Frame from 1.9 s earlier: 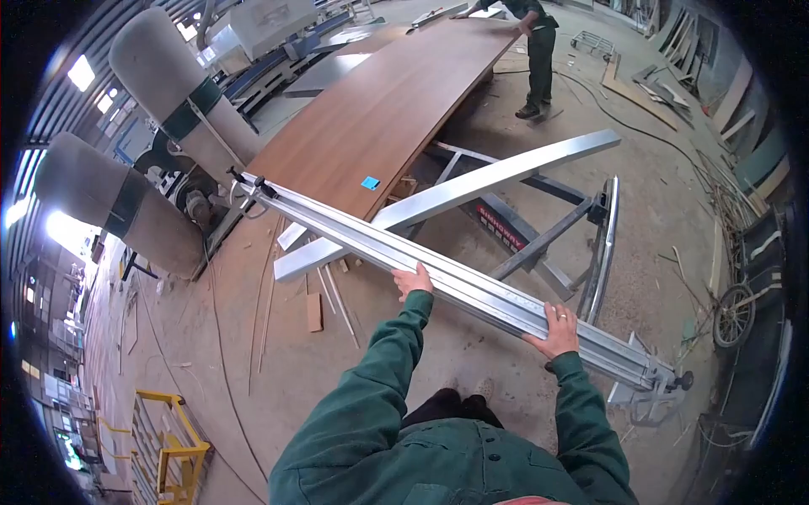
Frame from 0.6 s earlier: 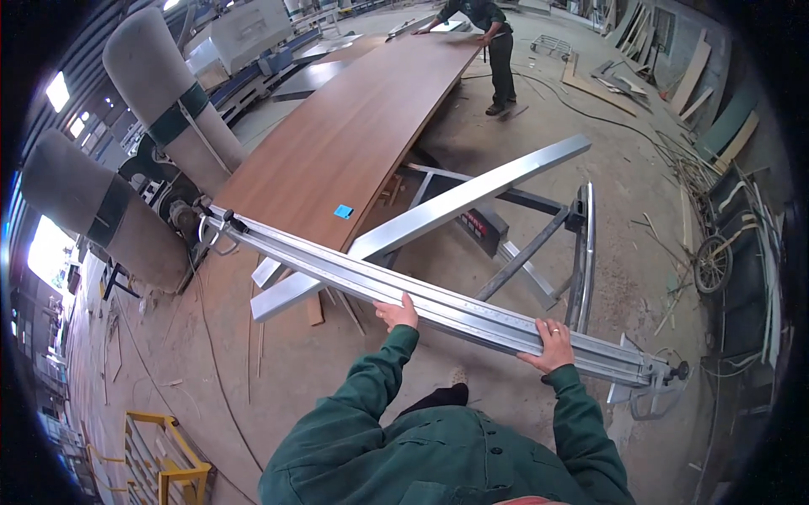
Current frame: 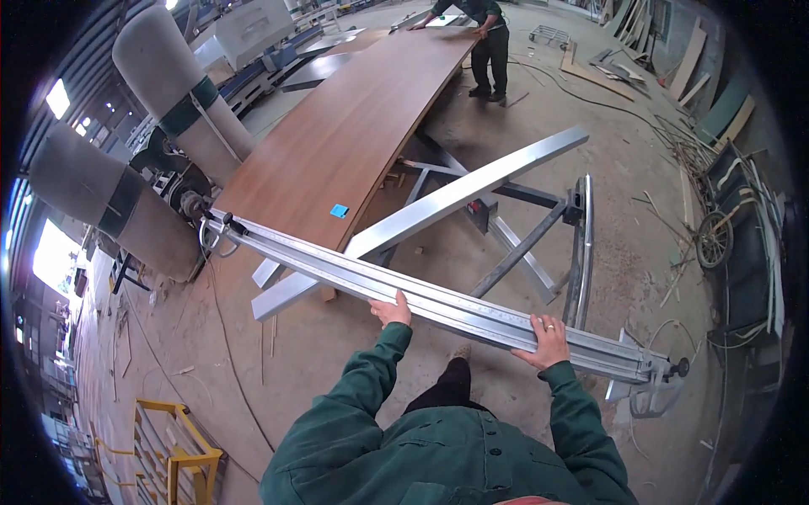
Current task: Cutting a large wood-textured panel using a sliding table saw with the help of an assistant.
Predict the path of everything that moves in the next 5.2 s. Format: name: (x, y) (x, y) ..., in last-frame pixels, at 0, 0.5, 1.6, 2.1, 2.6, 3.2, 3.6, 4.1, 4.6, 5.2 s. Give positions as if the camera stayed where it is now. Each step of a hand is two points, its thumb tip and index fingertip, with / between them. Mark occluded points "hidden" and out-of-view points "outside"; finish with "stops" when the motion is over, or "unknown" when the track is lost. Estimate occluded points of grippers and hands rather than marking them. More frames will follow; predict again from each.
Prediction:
sliding saw carriage with aluminium crosscut fence: (413, 300) (412, 322) (320, 377) (342, 410) (348, 412) (356, 414) (353, 398) (357, 378) (371, 317) (398, 243)
large wood-textured panel: (356, 112) (348, 122) (336, 183) (335, 183) (354, 172) (360, 166) (370, 151) (355, 135) (362, 91) (361, 75)
left hand: (400, 292)/(366, 298) (403, 317)/(367, 322) (243, 261)/(234, 263) (207, 250)/(199, 254) (203, 251)/(194, 260) (208, 247)/(199, 258) (222, 242)/(212, 245) (274, 236)/(261, 230) (369, 301)/(364, 286) (387, 216)/(378, 214)
right hand: (516, 353)/(536, 318) (518, 380)/(539, 345) (405, 435)/(419, 414) (434, 464)/(447, 445) (463, 455)/(472, 448) (456, 456)/(471, 443) (460, 431)/(470, 426) (468, 405)/(474, 407) (506, 352)/(511, 347) (483, 257)/(486, 257)

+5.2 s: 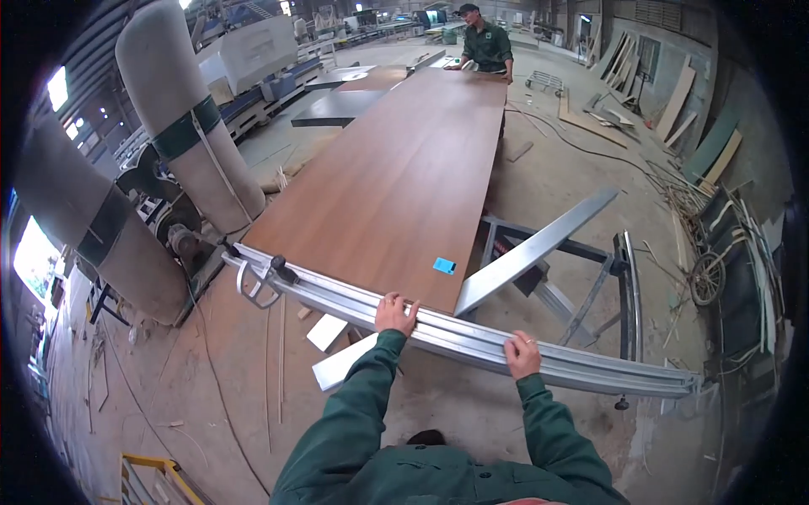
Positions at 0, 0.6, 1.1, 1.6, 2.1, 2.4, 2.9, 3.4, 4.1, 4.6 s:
sliding saw carriage with aluminium crosscut fence: (432, 332) (510, 216) (538, 153) (540, 132) (537, 112) (534, 99) (536, 90) (535, 84) (531, 76) (524, 74)
large wood-textured panel: (398, 154) (479, 107) (507, 73) (509, 69) (510, 69) (509, 60) (512, 56) (511, 55) (512, 50) (506, 51)
left hand: (419, 304)/(409, 301) (488, 200)/(477, 201) (535, 149)/(526, 147) (535, 128)/(530, 128) (532, 107)/(528, 107) (530, 95)/(527, 96) (531, 86)/(528, 87) (531, 80)/(529, 80) (528, 73)/(525, 72) (500, 69)/(497, 73)
right hand: (513, 344)/(514, 343) (598, 239)/(600, 237) (591, 167)/(592, 165) (582, 143)/(584, 142) (572, 119)/(575, 120) (567, 106)/(570, 107) (564, 96)/(566, 96) (560, 89)/(563, 89) (554, 81)/(557, 81) (553, 79)/(556, 79)

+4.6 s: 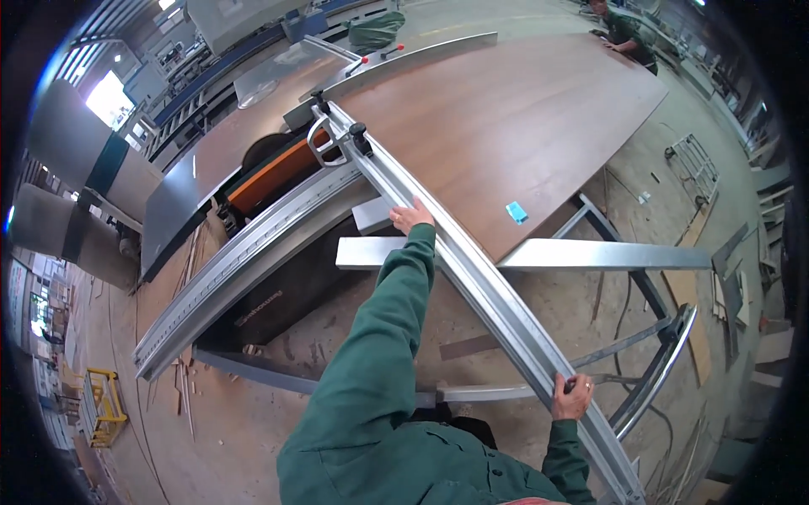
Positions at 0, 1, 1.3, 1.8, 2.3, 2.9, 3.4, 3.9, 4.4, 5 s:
sliding saw carriage with aluminium crosscut fence: (475, 280) (467, 233) (465, 229) (460, 225) (465, 231) (474, 254) stops
large wood-textured panel: (502, 122) (496, 91) (493, 90) (482, 86) (525, 81) (526, 102) (519, 103) (527, 101) (530, 107) (535, 106)
left hand: (424, 198)/(401, 209) (421, 190)/(398, 178) (424, 190)/(403, 178) stops
right hand: (565, 377)/(575, 384) (543, 188)/(560, 185) (544, 189)/(556, 182) (520, 176)/(525, 166) (529, 177)/(533, 172) (516, 195)/(527, 202) (519, 197)/(522, 206) (551, 175)/(552, 181) (562, 181)/(561, 187) (564, 178)/(585, 190)

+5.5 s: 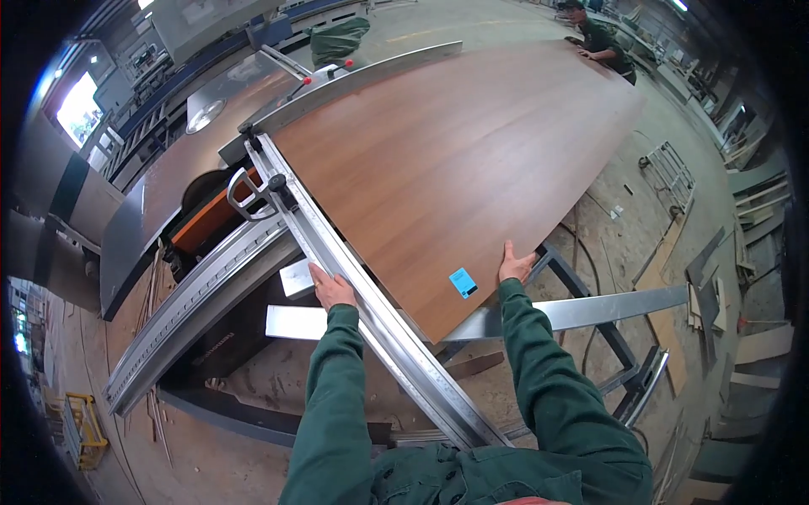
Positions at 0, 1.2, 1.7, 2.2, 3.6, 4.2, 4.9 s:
sliding saw carriage with aluminium crosscut fence: (396, 343) (397, 350) (400, 343) (385, 356) (386, 353) stops
large wood-textured panel: (470, 154) (451, 154) (456, 148) (356, 193) stops
right hand: (508, 241)/(533, 251) (534, 237)/(530, 251) (523, 236)/(529, 247) (417, 444)/(422, 410) (424, 442)/(419, 415) unknown

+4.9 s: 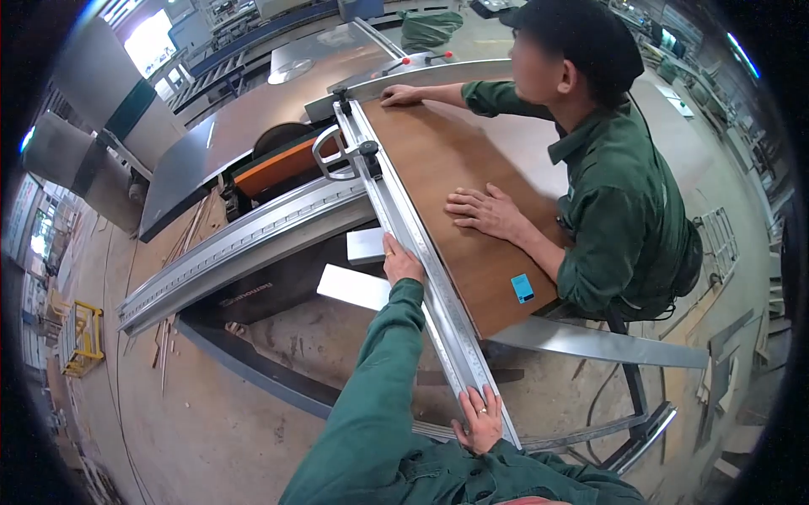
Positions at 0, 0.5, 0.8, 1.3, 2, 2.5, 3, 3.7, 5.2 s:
sliding saw carriage with aluminium crosscut fence: (449, 328) (449, 329) (449, 330) (450, 330) (471, 325) (475, 324) (449, 329) stops
left hand: (408, 251)/(385, 233) (408, 252)/(385, 233) (408, 252)/(385, 234) (407, 252)/(385, 233) (436, 245)/(414, 225) (426, 242)/(405, 224) (405, 250)/(385, 233) (406, 250)/(383, 231) unknown

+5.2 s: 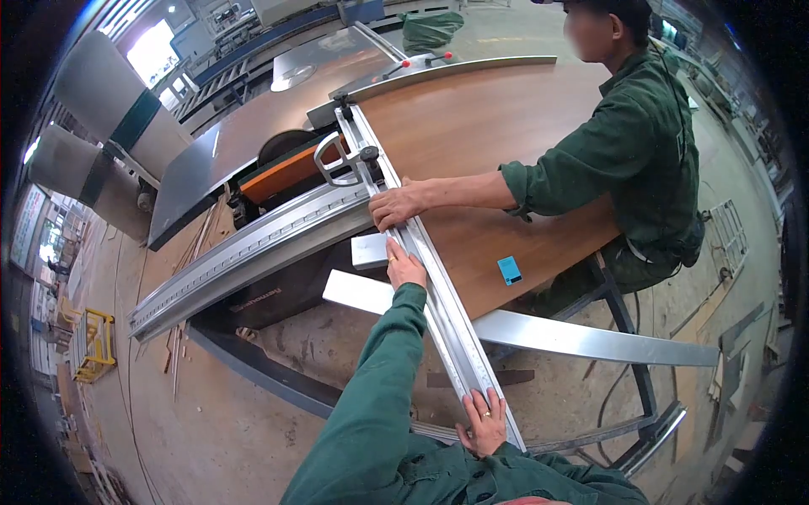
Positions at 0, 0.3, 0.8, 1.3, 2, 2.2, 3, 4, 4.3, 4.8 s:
sliding saw carriage with aluminium crosscut fence: (451, 331) (451, 332) (454, 331) (437, 335) (401, 365) (407, 376) (391, 362) (383, 367) (378, 374) (347, 373)
large wood-textured panel: (528, 141) (528, 141) (530, 142) (516, 147) (496, 178) (503, 200) (485, 186) (479, 192) (474, 190) (444, 195)
right hand: (462, 427)/(467, 399) (462, 427)/(467, 400) (463, 429)/(468, 399) (451, 428)/(450, 405) (419, 450)/(418, 431) (433, 453)/(445, 438) (415, 330)/(416, 322) (407, 325)/(407, 318) (396, 326)/(398, 320) (415, 448)/(431, 440)

